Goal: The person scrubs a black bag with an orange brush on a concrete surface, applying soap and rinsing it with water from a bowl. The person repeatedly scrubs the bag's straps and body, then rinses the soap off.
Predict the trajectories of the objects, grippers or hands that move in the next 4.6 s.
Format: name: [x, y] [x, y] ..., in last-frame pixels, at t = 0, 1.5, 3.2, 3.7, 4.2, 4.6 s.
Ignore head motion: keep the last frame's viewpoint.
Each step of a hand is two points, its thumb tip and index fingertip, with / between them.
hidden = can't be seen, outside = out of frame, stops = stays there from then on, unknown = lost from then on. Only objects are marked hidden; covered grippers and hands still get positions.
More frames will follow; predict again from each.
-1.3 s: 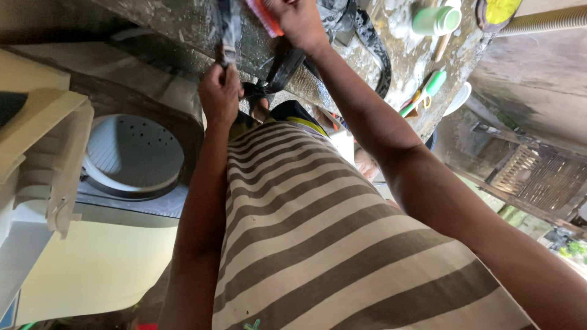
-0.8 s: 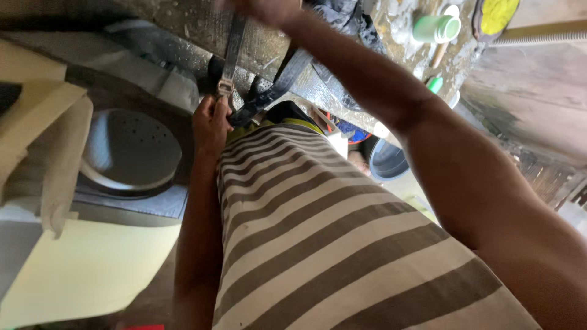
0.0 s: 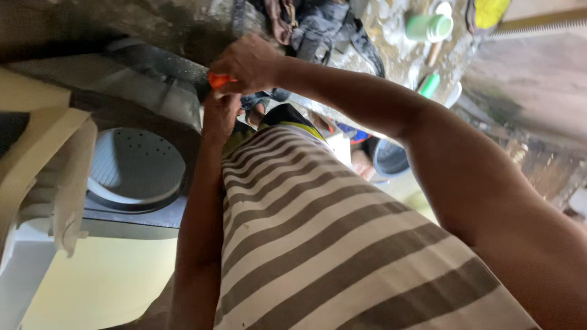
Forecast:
orange scrub brush: [220, 81] [221, 16] hidden [215, 25] [354, 1] [342, 47]
black bag with straps: [314, 26] [326, 23] outside outside outside outside
left hand: [238, 89]/[241, 94] [223, 106]/[225, 109] [206, 70]/[204, 82] [228, 50]/[227, 55] [188, 1]/outside [289, 0]/outside
right hand: [220, 100]/[218, 81] [227, 45]/[228, 28] unknown

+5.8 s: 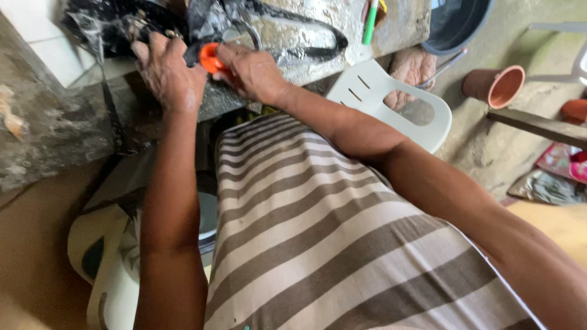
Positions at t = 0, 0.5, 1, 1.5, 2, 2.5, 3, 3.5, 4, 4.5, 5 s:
orange scrub brush: [213, 59] [247, 64] [299, 49] [309, 47] [330, 27] [291, 32] [251, 61] [295, 41] [238, 51] [272, 46] [309, 39]
black bag with straps: [156, 22] [153, 25] [159, 17] [164, 21] [160, 20] [162, 17] [157, 19] [160, 24] [148, 21] [144, 20] [150, 14]
left hand: [204, 64]/[189, 56] [208, 65]/[187, 58] [211, 62]/[188, 60] [209, 67]/[183, 52] [227, 63]/[226, 42] [233, 64]/[225, 55] [233, 65]/[224, 59] [226, 71]/[220, 56] [226, 70]/[216, 45] [224, 72]/[219, 52] [223, 74]/[216, 54]
right hand: [227, 75]/[227, 52] [257, 76]/[254, 57] [280, 60]/[278, 41] [302, 56]/[313, 51] [322, 37]/[339, 35] [284, 54]/[288, 44] [274, 70]/[271, 52] [283, 49]/[290, 34] [255, 67]/[249, 43] [280, 63]/[280, 49] [298, 50]/[303, 37]

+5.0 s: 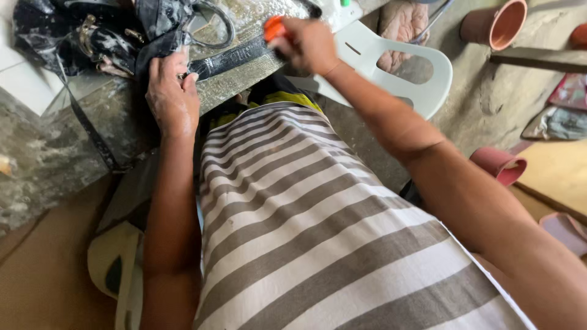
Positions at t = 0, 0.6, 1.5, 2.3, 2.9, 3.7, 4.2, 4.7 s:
orange scrub brush: [274, 29] [238, 41] [205, 61] [318, 18] [324, 25] [211, 22] [203, 73] [232, 18]
black bag with straps: [103, 35] [107, 36] [107, 40] [107, 35] [113, 24] [93, 56] [91, 59] [104, 53]
left hand: [193, 82]/[180, 64] [195, 81]/[180, 62] [193, 83]/[181, 61] [215, 71]/[207, 59] [246, 65]/[228, 52] [187, 98]/[190, 107] [194, 91]/[191, 99] [195, 99]/[191, 97]
right hand: [264, 44]/[268, 29] [240, 55]/[235, 44] [234, 78]/[224, 50] [324, 2]/[321, 12] [334, 6]/[330, 15] [221, 46]/[226, 21] [214, 73]/[206, 56] [229, 62]/[213, 48]

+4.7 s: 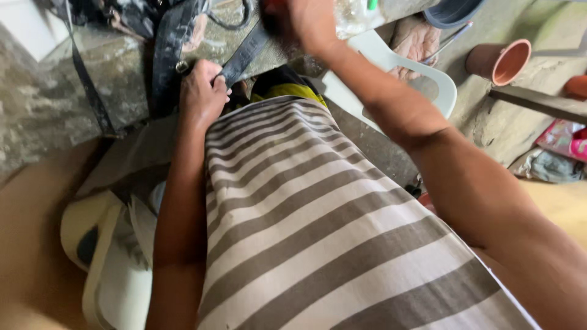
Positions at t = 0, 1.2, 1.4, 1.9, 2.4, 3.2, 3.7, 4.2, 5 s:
orange scrub brush: [272, 5] outside [311, 11] [241, 38] [323, 3] [306, 0] [312, 14] [312, 14] hidden
black bag with straps: [133, 14] [115, 23] [119, 12] [112, 20] [130, 14] [135, 9] [145, 33] [169, 32] [175, 60]
left hand: [220, 82]/[216, 79] [220, 89]/[211, 76] [243, 82]/[223, 74] [231, 91]/[220, 96] [244, 91]/[227, 82] [230, 76]/[224, 78] [208, 84]/[213, 84] [227, 90]/[225, 82] [192, 89]/[180, 78]
right hand: [261, 50]/[248, 32] outside/[309, 1] [307, 6]/[309, 6] [253, 49]/[249, 33] outside [300, 7]/outside outside outside [218, 71]/[171, 46]

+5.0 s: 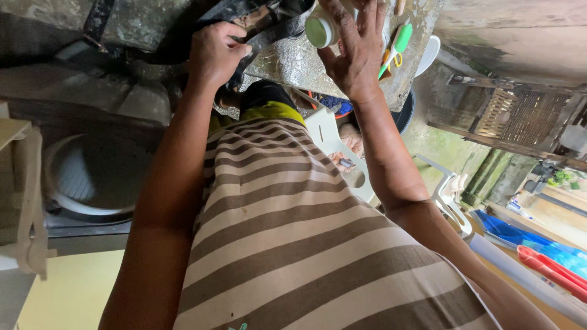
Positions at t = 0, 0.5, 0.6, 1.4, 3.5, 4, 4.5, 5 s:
orange scrub brush: hidden hidden hidden hidden outside outside outside [265, 29]
black bag with straps: [252, 13] [256, 15] [253, 18] [255, 22] outside [227, 5] [213, 8] [241, 6]
light green soap bottle: [328, 26] [318, 26] [314, 36] [313, 31] [379, 22] stops
left hand: [249, 47]/[242, 31] [249, 43]/[242, 28] [249, 43]/[243, 29] [249, 41]/[243, 29] [237, 59]/[229, 52] [219, 65]/[214, 60] [220, 61]/[214, 59] [227, 76]/[216, 76]
right hand: [322, 43]/outside [316, 50]/[312, 5] [315, 49]/[308, 4] [313, 45]/[306, 6] [335, 0]/outside unknown

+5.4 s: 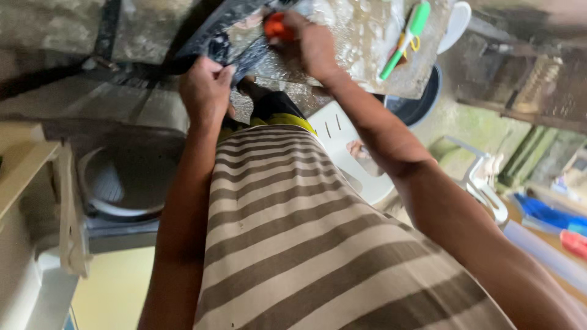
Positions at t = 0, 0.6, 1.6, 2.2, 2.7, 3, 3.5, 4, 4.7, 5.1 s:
orange scrub brush: [278, 27] [248, 44] [323, 54] [269, 17] [241, 66] [247, 60] [256, 51] [233, 68] [276, 53] [307, 42]
black bag with straps: [220, 20] [228, 14] [238, 15] [216, 11] outside outside outside outside outside outside
left hand: [232, 68]/[221, 74] [235, 71]/[221, 73] [268, 54]/[255, 57] [225, 88]/[220, 93] [224, 100]/[218, 103] [218, 97]/[207, 101] [228, 96]/[224, 110] [221, 99]/[214, 115] [233, 105]/[225, 118] [307, 101]/[300, 95]
right hand: [268, 47]/[271, 30] [258, 57]/[263, 35] [330, 44]/[330, 50] [262, 45]/[258, 23] [258, 61]/[259, 40] unknown

